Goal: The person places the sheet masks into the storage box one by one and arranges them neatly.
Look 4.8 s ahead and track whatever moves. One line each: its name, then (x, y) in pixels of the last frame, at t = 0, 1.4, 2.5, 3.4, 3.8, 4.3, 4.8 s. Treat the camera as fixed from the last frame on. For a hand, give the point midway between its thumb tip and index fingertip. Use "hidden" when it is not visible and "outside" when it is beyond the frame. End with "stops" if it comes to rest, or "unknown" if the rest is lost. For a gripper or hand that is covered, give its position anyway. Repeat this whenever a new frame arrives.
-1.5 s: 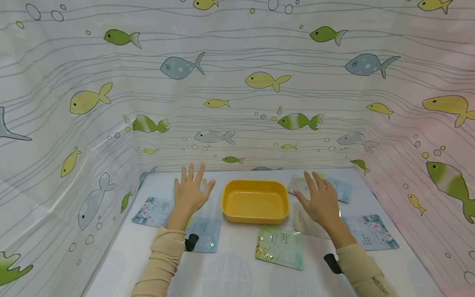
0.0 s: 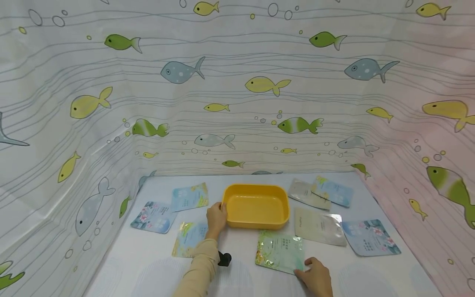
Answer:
green sheet mask packet: (280, 252) (285, 234) (260, 205) (254, 209) stops
right hand: (297, 273) (293, 225) (266, 202) (268, 217) (270, 216) (284, 209) (327, 226)

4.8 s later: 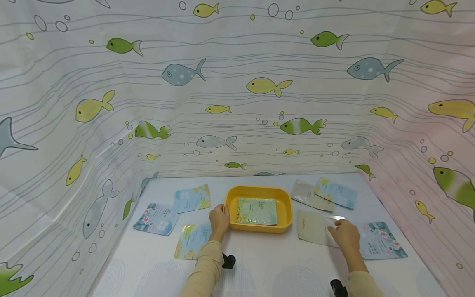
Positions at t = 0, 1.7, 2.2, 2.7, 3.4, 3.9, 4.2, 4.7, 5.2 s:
beige and silver sheet mask packet: (321, 229) (320, 227) (320, 227) (326, 218) (325, 206) (316, 201) (302, 201) (277, 204) (261, 205)
right hand: (330, 228) (342, 243) (342, 241) (349, 235) (351, 220) (339, 213) (325, 210) (299, 209) (279, 210)

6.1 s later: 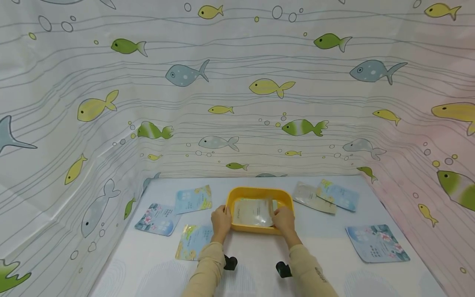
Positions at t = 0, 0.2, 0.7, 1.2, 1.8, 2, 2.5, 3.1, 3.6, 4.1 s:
right hand: (271, 217) (270, 218) (274, 219) (274, 220) (275, 215) (279, 216) (301, 220) (338, 228) (370, 233) (399, 247)

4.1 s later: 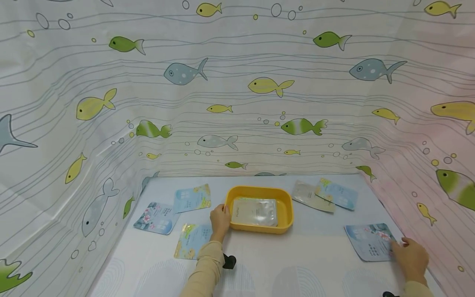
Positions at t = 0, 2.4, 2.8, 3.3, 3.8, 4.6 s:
blue sheet mask packet with pink flowers: (373, 242) hidden (365, 229) (362, 217) (349, 209) (319, 202)

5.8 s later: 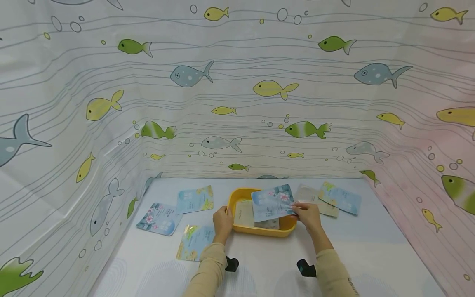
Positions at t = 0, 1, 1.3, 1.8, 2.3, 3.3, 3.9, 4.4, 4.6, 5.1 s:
blue sheet mask packet with pink flowers: (274, 203) (258, 213) stops
right hand: (289, 208) (272, 217) (270, 221) (272, 227) (271, 224) (280, 210) (326, 211) (340, 220) (338, 219) (332, 219)

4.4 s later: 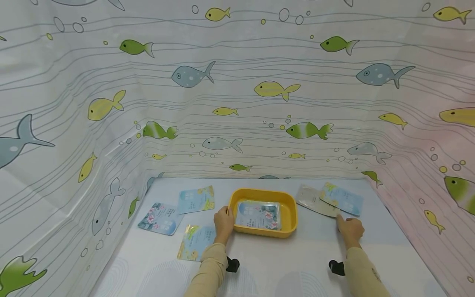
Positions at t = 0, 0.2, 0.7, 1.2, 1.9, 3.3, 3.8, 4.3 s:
beige and silver sheet mask packet: (318, 201) (317, 201) (318, 202) (317, 205) (320, 218) (319, 222) (324, 207) (321, 193)
right hand: (342, 221) (339, 220) (333, 220) (334, 224) (340, 236) (340, 235) (346, 219) (342, 205)

